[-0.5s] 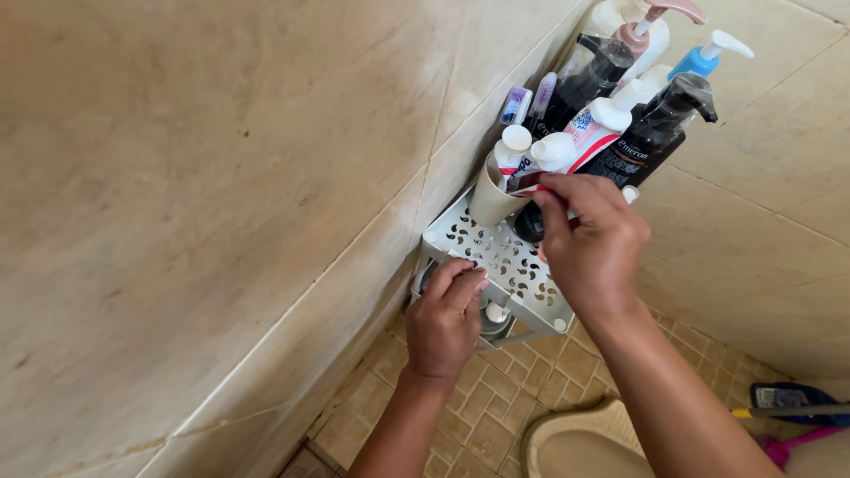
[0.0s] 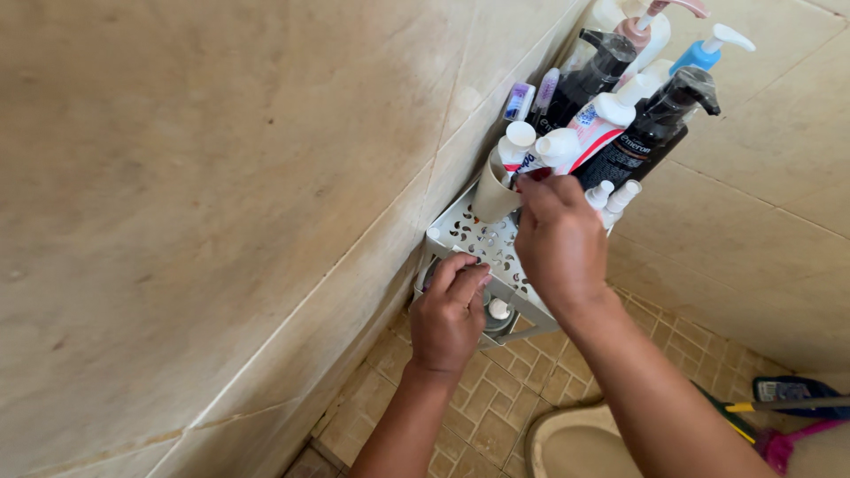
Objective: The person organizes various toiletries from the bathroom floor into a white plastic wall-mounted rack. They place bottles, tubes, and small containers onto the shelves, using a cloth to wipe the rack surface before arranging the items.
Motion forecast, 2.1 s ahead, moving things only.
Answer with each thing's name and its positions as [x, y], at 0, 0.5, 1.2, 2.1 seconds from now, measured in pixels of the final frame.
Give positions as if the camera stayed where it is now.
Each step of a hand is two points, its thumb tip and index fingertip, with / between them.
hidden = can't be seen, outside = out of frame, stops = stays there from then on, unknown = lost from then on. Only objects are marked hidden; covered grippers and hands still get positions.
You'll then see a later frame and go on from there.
left hand: [482, 279]/[484, 267] [481, 284]/[480, 257] [489, 308]/[477, 308] unknown
right hand: [527, 195]/[518, 179] [511, 271]/[506, 252] [582, 323]/[592, 308] unknown

